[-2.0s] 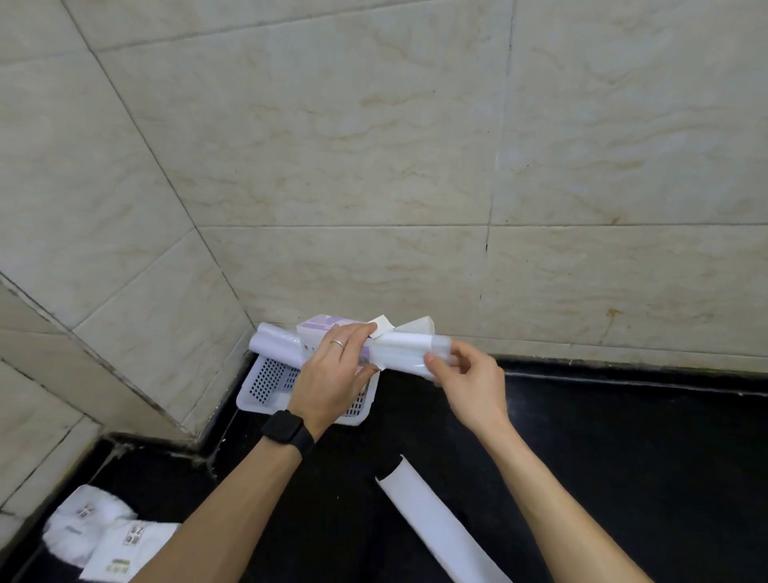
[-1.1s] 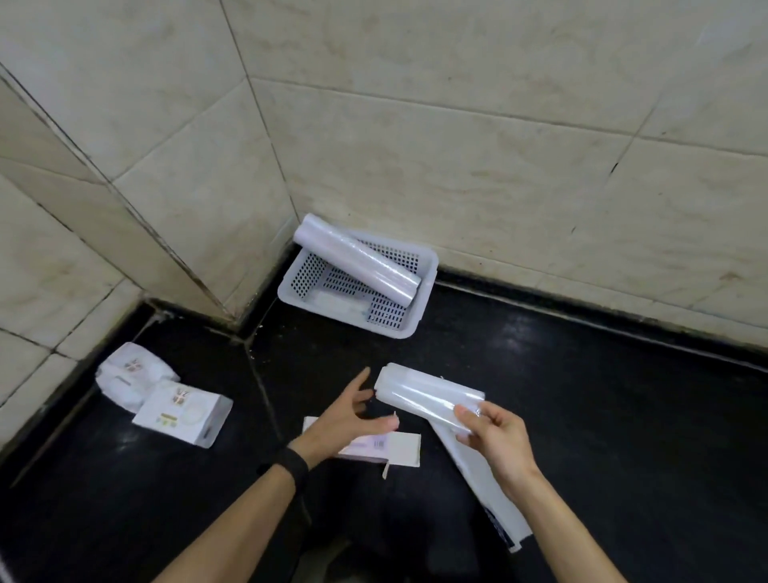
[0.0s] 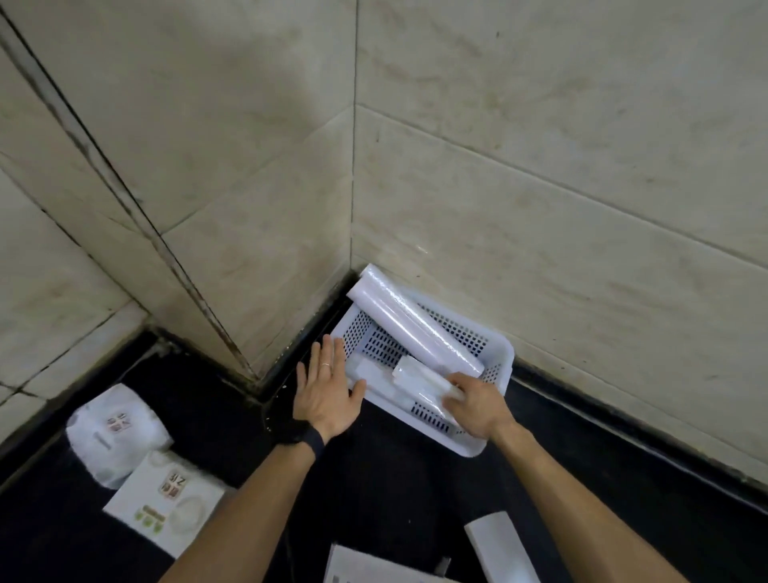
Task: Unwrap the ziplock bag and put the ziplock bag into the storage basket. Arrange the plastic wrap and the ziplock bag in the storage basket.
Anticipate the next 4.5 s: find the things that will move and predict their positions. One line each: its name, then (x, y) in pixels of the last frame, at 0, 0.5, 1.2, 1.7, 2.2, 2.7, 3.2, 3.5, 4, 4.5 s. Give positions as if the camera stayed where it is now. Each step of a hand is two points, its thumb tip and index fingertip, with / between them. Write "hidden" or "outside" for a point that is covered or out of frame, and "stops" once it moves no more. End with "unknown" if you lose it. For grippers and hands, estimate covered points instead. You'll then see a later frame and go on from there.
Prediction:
short roll of ziplock bags: (426, 386) (412, 397) (419, 404) stops
thick plastic wrap roll: (412, 331) (412, 331) (412, 331) (399, 322) (518, 309) (506, 305) (405, 313) (407, 307) (413, 312) (426, 319)
thin plastic wrap roll: (422, 316) (422, 316) (422, 316) (422, 316) (423, 316) (406, 317) (370, 347) (367, 348) (379, 343) (408, 338)
left hand: (361, 375)/(332, 337) (364, 379)/(333, 342) (364, 380)/(335, 343) (363, 382)/(335, 344) (434, 317)/(395, 296) (404, 304)/(395, 306) (366, 334)/(358, 332) (365, 336)/(356, 335) (375, 331)/(367, 328) (410, 331)/(398, 333)
right hand: (447, 398)/(442, 382) (433, 405)/(436, 398) (440, 361)/(445, 346) (431, 364)/(440, 340) (494, 361)/(514, 333) (493, 359)/(509, 331) (443, 349)/(442, 326) (446, 348)/(446, 318) (452, 352)/(458, 321) (495, 398)/(503, 376)

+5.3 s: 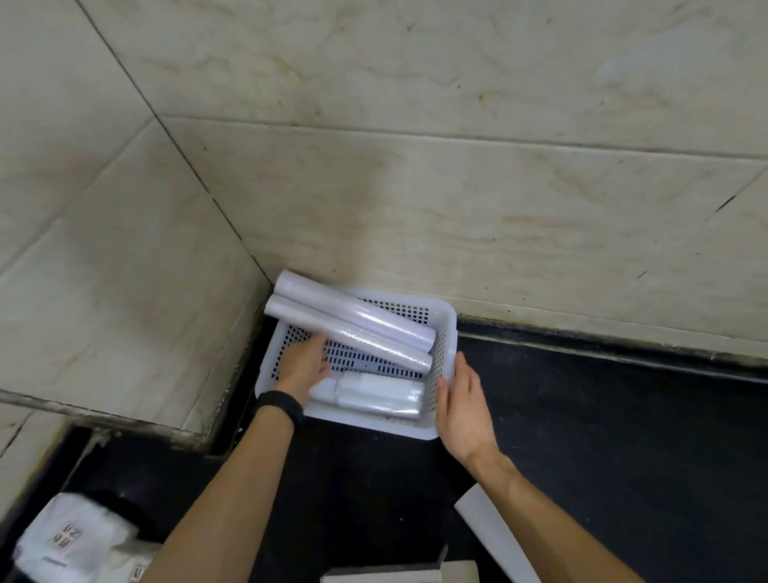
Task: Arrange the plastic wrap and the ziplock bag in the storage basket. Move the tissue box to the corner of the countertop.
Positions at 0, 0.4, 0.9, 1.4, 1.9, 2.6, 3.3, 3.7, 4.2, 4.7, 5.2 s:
short roll of ziplock bags: (379, 394) (370, 394) (368, 398) (368, 375) (331, 383) (329, 388) (349, 395) stops
short roll of ziplock bags: (324, 387) (332, 386) (328, 391) (280, 339) (262, 357) (281, 360) (346, 383) (354, 388) (355, 386) (353, 389) (331, 382)
left hand: (327, 333)/(330, 345) (321, 386)/(338, 363) (316, 387)/(323, 378) (250, 361)/(255, 349) (249, 387)/(250, 372) (249, 381)/(256, 371) (321, 385)/(330, 359) (337, 384)/(355, 370) (344, 373)/(353, 361) (346, 387)/(355, 366) outside
right hand: (439, 380)/(453, 352) (400, 398)/(388, 371) (394, 402)/(395, 385) (396, 379)/(385, 354) (351, 387)/(347, 372) (342, 381)/(351, 357) (430, 400)/(439, 373) (428, 395)/(459, 358) (436, 399)/(453, 359) (430, 396)/(451, 358) (312, 535)/(300, 490)

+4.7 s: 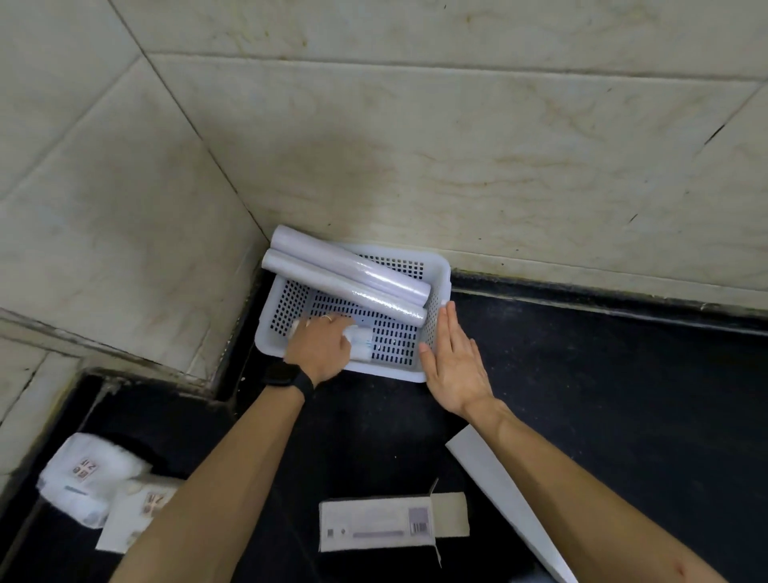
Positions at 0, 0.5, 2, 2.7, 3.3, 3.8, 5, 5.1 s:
short roll of ziplock bags: (350, 339) (335, 332) stops
white tissue box: (138, 514) (138, 514) (178, 483) (82, 412) (92, 409) (133, 415) stops
soft white tissue pack: (89, 477) (89, 477) (89, 477) outside outside (75, 407) stops
left hand: (343, 335)/(352, 317) (201, 527)/(184, 504) (118, 531)/(74, 512) outside outside (101, 442)/(87, 435) (257, 546)/(236, 497) (314, 547)/(293, 492)
right hand: (423, 342)/(444, 307) (309, 454)/(297, 417) (190, 526)/(193, 476) (102, 453)/(95, 400) (114, 451)/(107, 393) (210, 488)/(213, 436) (363, 507)/(359, 461) (426, 514)/(429, 465)

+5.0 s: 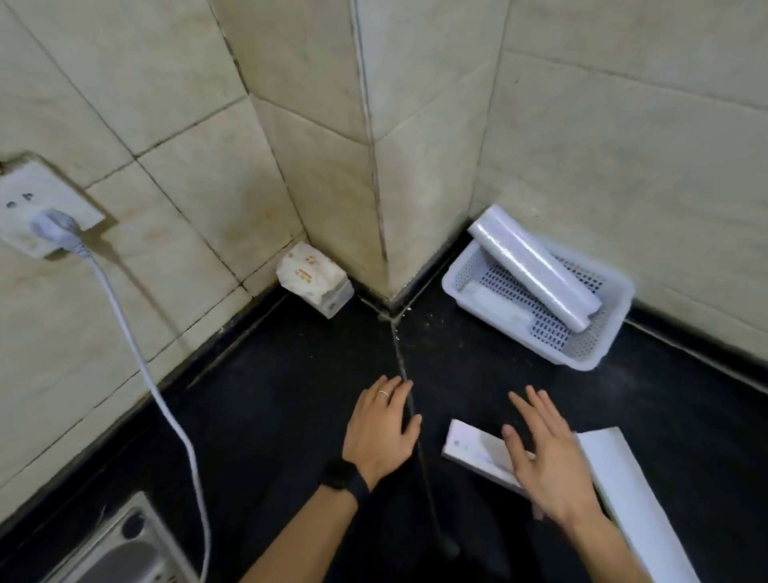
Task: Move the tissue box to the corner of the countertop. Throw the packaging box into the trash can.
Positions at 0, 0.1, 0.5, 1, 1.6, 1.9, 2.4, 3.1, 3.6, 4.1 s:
small white and lilac carton: (484, 454) (484, 454) (481, 452) (521, 439) outside outside hidden hidden hidden outside
long white packaging sleeve: (636, 505) (636, 505) (654, 511) (740, 551) outside hidden hidden hidden hidden hidden
left hand: (418, 412)/(408, 376) (458, 436)/(448, 394) (485, 473)/(506, 428) (541, 476)/(533, 431) outside unknown
right hand: (507, 429)/(512, 396) (554, 465)/(566, 431) (629, 555)/(707, 532) outside outside unknown

